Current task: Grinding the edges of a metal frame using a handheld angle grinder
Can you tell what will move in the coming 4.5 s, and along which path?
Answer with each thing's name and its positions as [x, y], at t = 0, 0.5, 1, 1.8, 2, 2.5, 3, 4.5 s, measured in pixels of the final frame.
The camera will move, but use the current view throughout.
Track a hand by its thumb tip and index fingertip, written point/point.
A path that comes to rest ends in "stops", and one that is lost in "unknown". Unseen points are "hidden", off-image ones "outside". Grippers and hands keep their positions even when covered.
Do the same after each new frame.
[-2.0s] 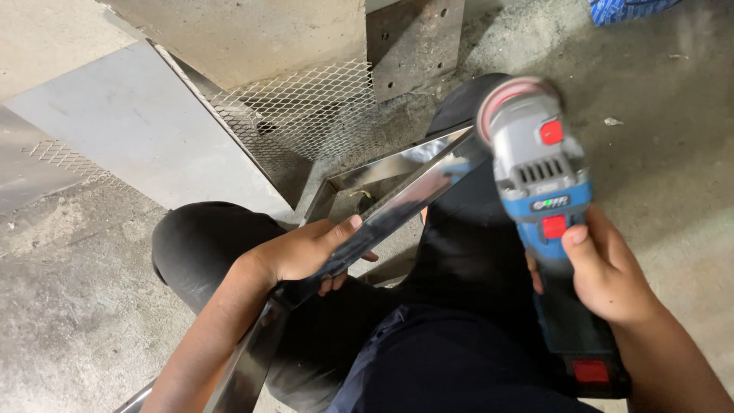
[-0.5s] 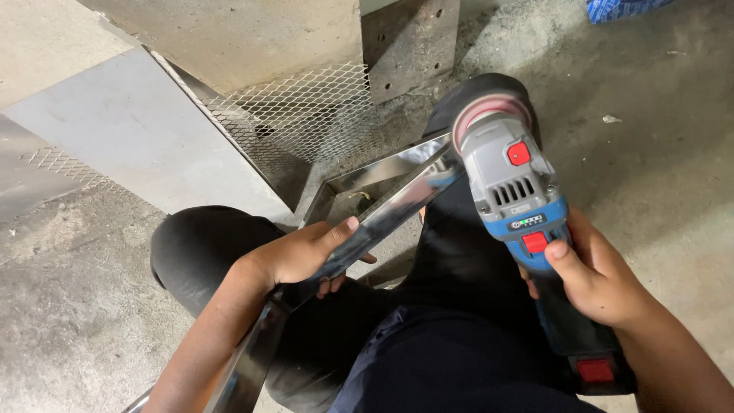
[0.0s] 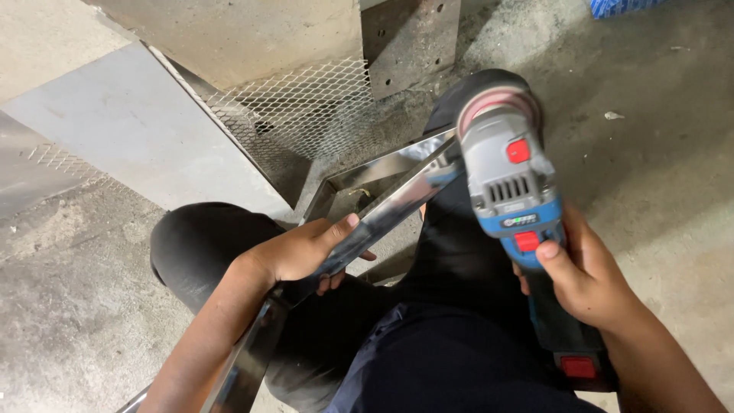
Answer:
blue and grey cordless angle grinder: [523, 233] [655, 228] [677, 229] [616, 211] [622, 210] [559, 238] [542, 229] [540, 215]
shiny steel tube frame: [344, 250] [337, 259] [332, 251] [332, 257] [330, 263] [326, 259] [321, 270] [324, 269]
left hand: [353, 216]/[369, 266] [348, 223]/[373, 262] [239, 271]/[242, 252] outside outside outside outside [241, 407]/outside
right hand: [537, 246]/[518, 204] [723, 258]/[625, 188] [690, 280]/[621, 199] [641, 236]/[576, 214] [661, 227]/[590, 206] [577, 248]/[546, 231] [558, 237]/[535, 227] [553, 219]/[529, 213]

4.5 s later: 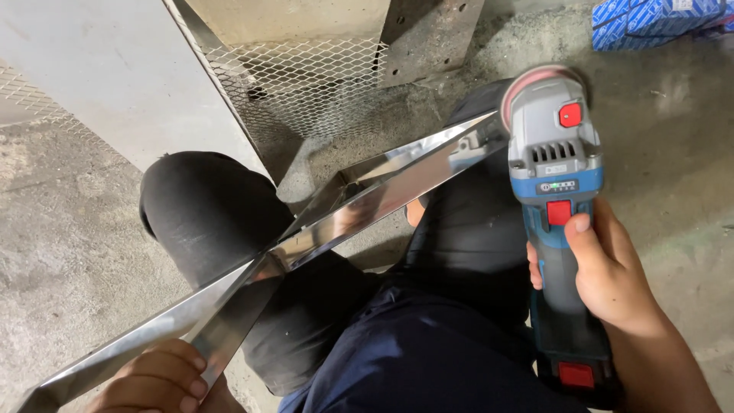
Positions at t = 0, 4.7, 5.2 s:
blue and grey cordless angle grinder: [557, 212] hidden [623, 223]

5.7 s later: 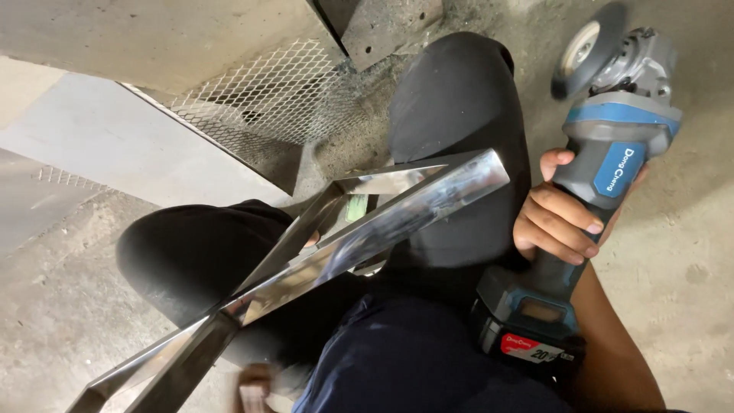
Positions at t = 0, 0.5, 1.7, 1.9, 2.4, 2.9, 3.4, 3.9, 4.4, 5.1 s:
blue and grey cordless angle grinder: [599, 181] [619, 219] [522, 257] [511, 246] [505, 240] [502, 237] [499, 235] [486, 236] [453, 254] [475, 236]
shiny steel tube frame: [298, 275] [310, 242] [306, 234] stops
left hand: [291, 390]/[296, 384] [361, 248]/[338, 211] [359, 241]/[337, 218] [358, 240]/[335, 218] [357, 238]/[333, 217] [357, 238]/[334, 214] [357, 238]/[333, 221] [355, 237]/[333, 210] stops
right hand: [648, 163]/[567, 156] [654, 245]/[569, 184] [478, 287]/[533, 231] [473, 279]/[518, 229] [468, 271]/[511, 222] [467, 268]/[515, 224] [465, 266]/[508, 221] [457, 268]/[498, 224] [434, 286]/[472, 227] [449, 274]/[485, 219]

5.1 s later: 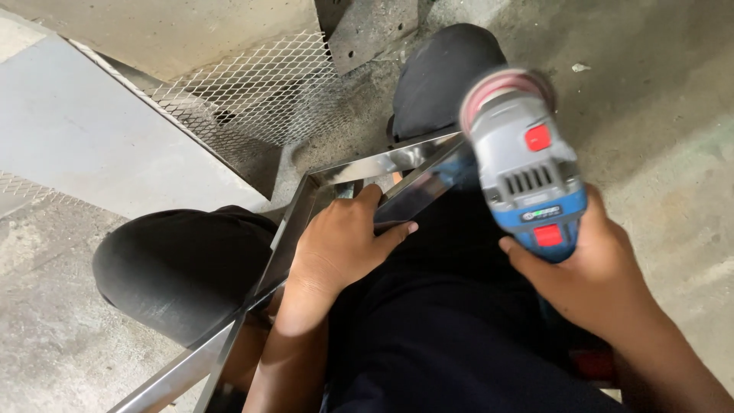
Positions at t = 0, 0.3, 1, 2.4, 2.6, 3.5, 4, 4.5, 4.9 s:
blue and grey cordless angle grinder: [540, 213] [511, 234] [682, 213] [535, 210] [517, 205] [515, 175] [522, 174] [492, 194] [509, 177]
left hand: [404, 228]/[373, 204] [406, 229]/[371, 213] [407, 232]/[375, 211] [389, 191]/[350, 179] stops
right hand: [515, 255]/[547, 196] [495, 271]/[521, 207] [647, 223]/[635, 181] [544, 229]/[533, 187] [530, 227]/[513, 190] [518, 197]/[502, 166] [519, 203]/[508, 177] [504, 210]/[478, 184] [520, 184]/[491, 166]

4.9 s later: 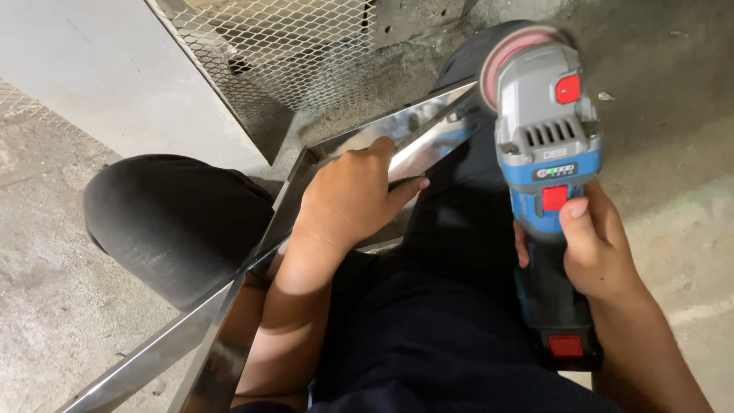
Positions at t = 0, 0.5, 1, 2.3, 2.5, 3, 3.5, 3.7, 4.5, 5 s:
blue and grey cordless angle grinder: [553, 192] [529, 205] [503, 216] [526, 210] [520, 218] [510, 227] [533, 216] [504, 232] [522, 228] [552, 209]
right hand: [568, 200]/[532, 178] [548, 213]/[513, 185] [523, 227]/[495, 192] [544, 212]/[507, 191] [539, 217]/[499, 199] [528, 227]/[492, 212] [552, 217]/[512, 206] [524, 231]/[492, 218] [545, 227]/[504, 218] [575, 210]/[530, 203]

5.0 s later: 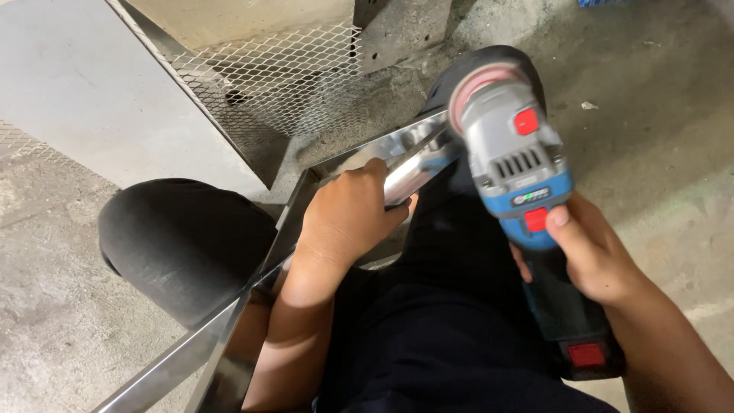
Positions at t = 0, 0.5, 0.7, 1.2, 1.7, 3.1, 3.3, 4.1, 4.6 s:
blue and grey cordless angle grinder: [531, 213] [558, 199] [534, 216] [551, 210] [554, 209] [564, 224] [560, 229] [530, 246] [554, 231]
left hand: [408, 199]/[368, 183] [406, 201]/[370, 182] [404, 202]/[370, 183] [407, 200]/[370, 181] [401, 207]/[374, 185] [392, 213]/[372, 186] stops
right hand: [551, 213]/[511, 209] [575, 196]/[531, 199] [554, 216]/[518, 206] [569, 208]/[521, 209] [575, 208]/[532, 207] [580, 226]/[545, 208] [576, 231]/[541, 214] [552, 246]/[524, 231] [574, 231]/[537, 212]

